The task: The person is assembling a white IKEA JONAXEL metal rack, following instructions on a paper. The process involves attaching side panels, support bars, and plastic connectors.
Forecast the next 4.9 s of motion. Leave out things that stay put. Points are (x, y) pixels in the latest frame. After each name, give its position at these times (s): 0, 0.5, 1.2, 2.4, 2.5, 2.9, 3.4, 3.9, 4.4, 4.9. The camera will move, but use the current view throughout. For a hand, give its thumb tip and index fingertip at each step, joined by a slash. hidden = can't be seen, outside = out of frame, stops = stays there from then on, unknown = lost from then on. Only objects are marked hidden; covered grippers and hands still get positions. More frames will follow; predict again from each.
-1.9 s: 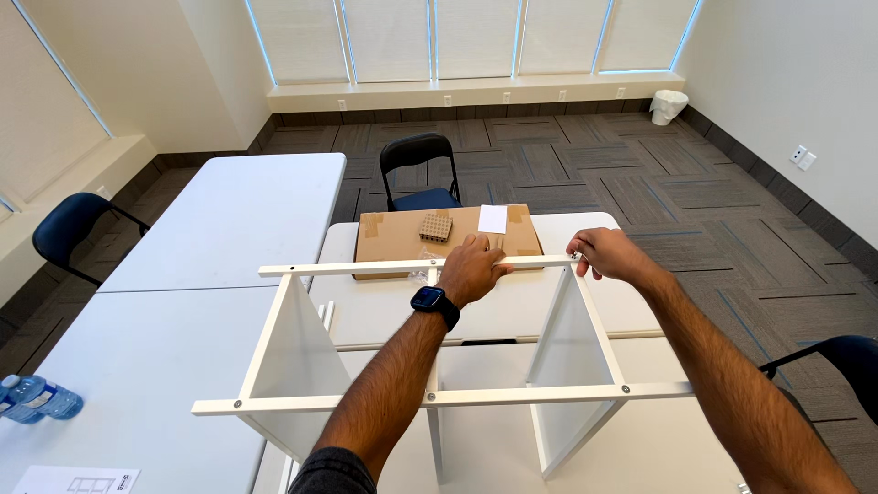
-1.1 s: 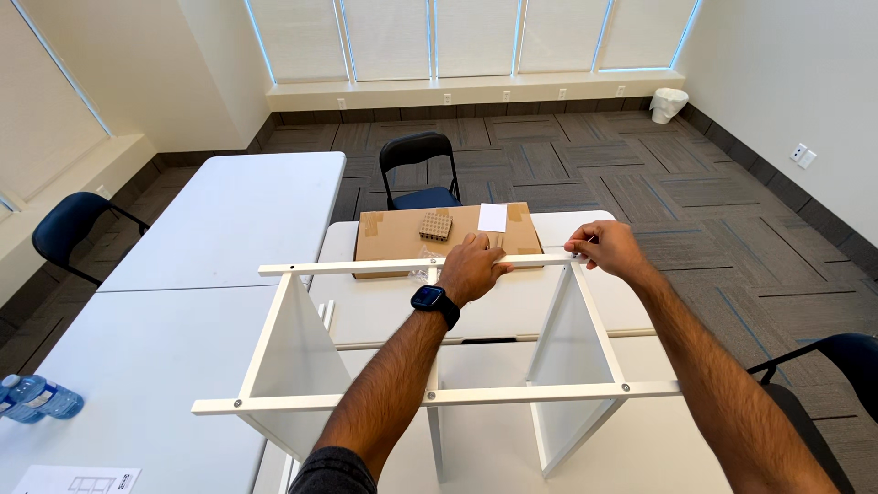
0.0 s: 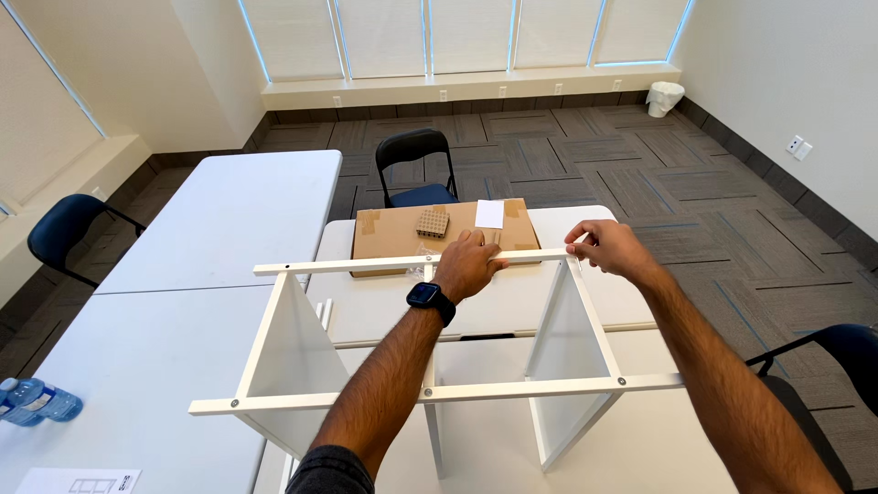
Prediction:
right hand: (570, 251)/(569, 244) (565, 234)/(563, 225) (571, 250)/(579, 256) (562, 258)/(570, 264) (551, 252)/(558, 259) (571, 229)/(571, 236) (567, 258)/(577, 263) (571, 228)/(573, 235) (562, 255)/(571, 260) (581, 235)/(587, 238)

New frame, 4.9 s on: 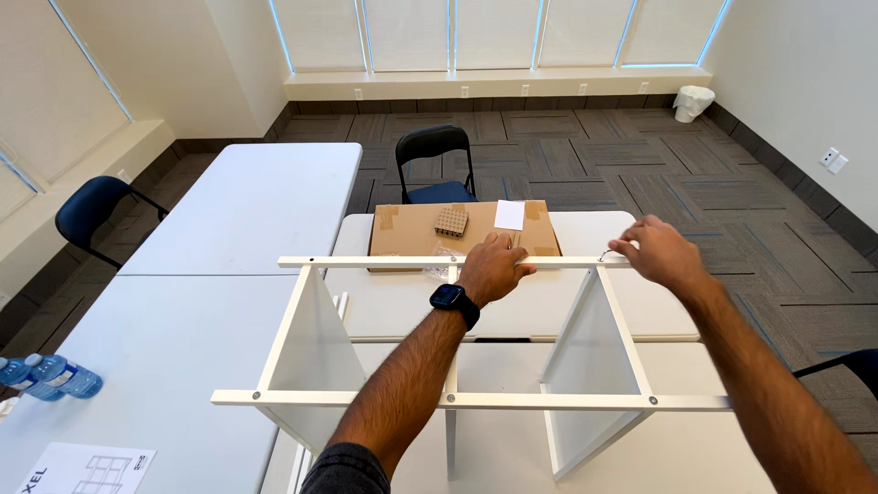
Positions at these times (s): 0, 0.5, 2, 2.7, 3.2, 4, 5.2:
small metal Allen key: (605, 252) (592, 256) (606, 257) (593, 232) (450, 255) (448, 257) (437, 260)
left hand: (535, 266)/(524, 256) (535, 266)/(525, 256) (533, 265)/(524, 256) (404, 232)/(395, 235) (426, 253)/(412, 262) (422, 252)/(411, 261) (398, 244)/(392, 259)
right hand: (614, 244)/(619, 247) (579, 257)/(585, 265) (613, 260)/(616, 262) (599, 236)/(596, 236) (450, 254)/(454, 252) (454, 252)/(452, 257) (431, 268)/(436, 267)

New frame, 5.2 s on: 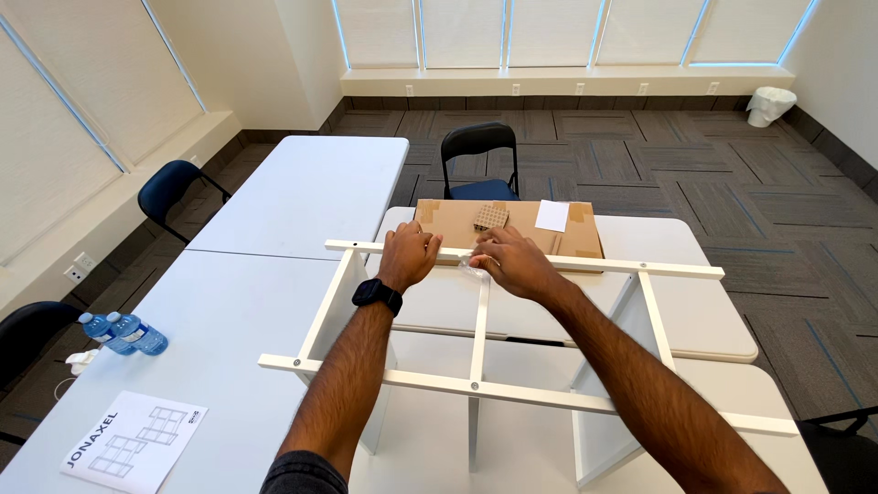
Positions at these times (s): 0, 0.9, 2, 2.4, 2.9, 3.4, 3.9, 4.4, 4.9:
small metal Allen key: (476, 252) (465, 242) (467, 254) (468, 253) (475, 248) (479, 243) (470, 232) (479, 250) (477, 247)
left hand: (439, 235)/(433, 250) (435, 237)/(430, 250) (435, 237)/(430, 252) (453, 237)/(438, 257) (462, 243)/(441, 258) (469, 227)/(434, 256) (460, 220)/(440, 246) (416, 216)/(420, 213) (366, 237)/(360, 231)
right hand: (470, 260)/(475, 259) (463, 251)/(468, 251) (472, 253)/(476, 256) (469, 253)/(483, 245) (491, 264)/(496, 266) (492, 262)/(495, 260) (477, 242)/(473, 237) (481, 258)/(477, 241) (477, 253)/(479, 248)

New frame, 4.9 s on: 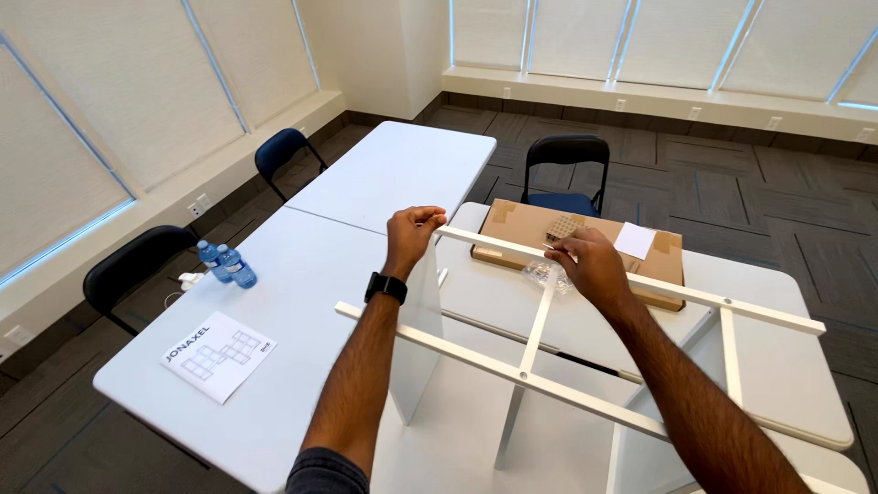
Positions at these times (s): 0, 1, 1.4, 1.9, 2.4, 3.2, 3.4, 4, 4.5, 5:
small metal Allen key: (550, 247) (486, 234) stops
left hand: (446, 217)/(442, 211) (431, 237)/(427, 238) (436, 242)/(432, 240) (425, 234)/(418, 233) (437, 210)/(435, 210) (433, 224)/(435, 218) stops
right hand: (550, 252)/(553, 249) (477, 237)/(497, 241) stops

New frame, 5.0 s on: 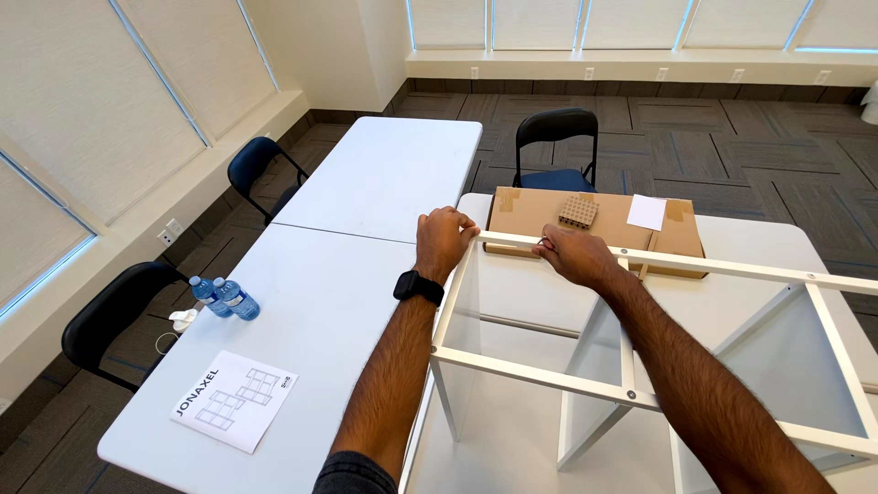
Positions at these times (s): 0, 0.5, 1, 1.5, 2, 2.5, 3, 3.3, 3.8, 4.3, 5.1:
small metal Allen key: (542, 242) (542, 242) (541, 241) (541, 239) (542, 240) (543, 231) (514, 236) (480, 224) (467, 225) (472, 225) (451, 214)
left hand: (475, 229)/(474, 227) (469, 233)/(473, 230) (473, 227)/(476, 232) (473, 229)/(472, 231) (478, 229)/(471, 232) (478, 231)/(470, 230) (454, 222)/(465, 203) (454, 240)/(456, 224) (463, 231)/(469, 225) (469, 227)/(468, 224) (478, 233)/(473, 224)
right hand: (536, 249)/(552, 251) (536, 248)/(552, 251) (535, 249)/(552, 251) (537, 246)/(552, 250) (536, 246)/(554, 250) (534, 231)/(550, 245) (517, 235)/(525, 237) (483, 224)/(488, 226) (472, 223)/(475, 221) (476, 216)/(475, 225) (451, 218)/(456, 221)

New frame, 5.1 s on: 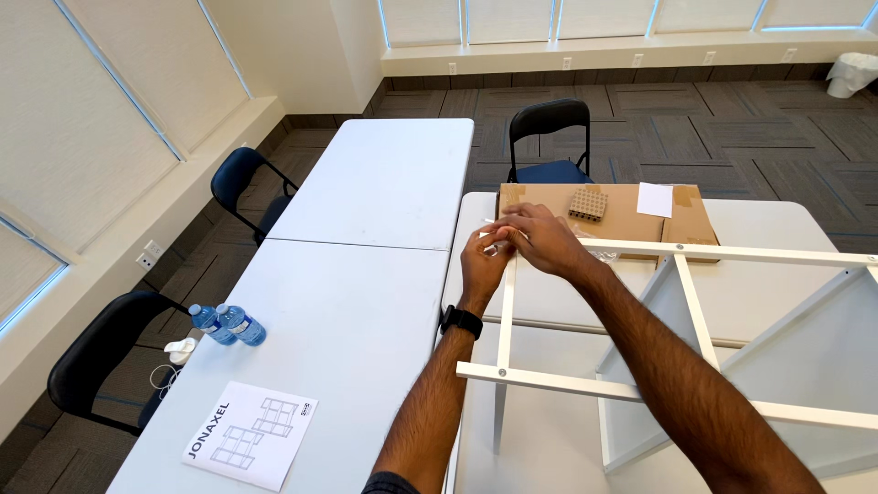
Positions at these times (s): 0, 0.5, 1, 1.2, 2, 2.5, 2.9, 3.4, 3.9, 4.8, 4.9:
small metal Allen key: (494, 222) (522, 235) (511, 229) (522, 228) (520, 227) (498, 234) (524, 234) (515, 236) (507, 243) hidden hidden
right hand: (497, 228)/(498, 229) (518, 220)/(533, 243) (508, 220)/(515, 225) (523, 214)/(540, 224) (527, 213)/(541, 221) (494, 231)/(494, 237) (521, 220)/(537, 231) (508, 226)/(511, 228) (503, 235)/(512, 254) (491, 245)/(500, 237) (488, 242)/(499, 235)

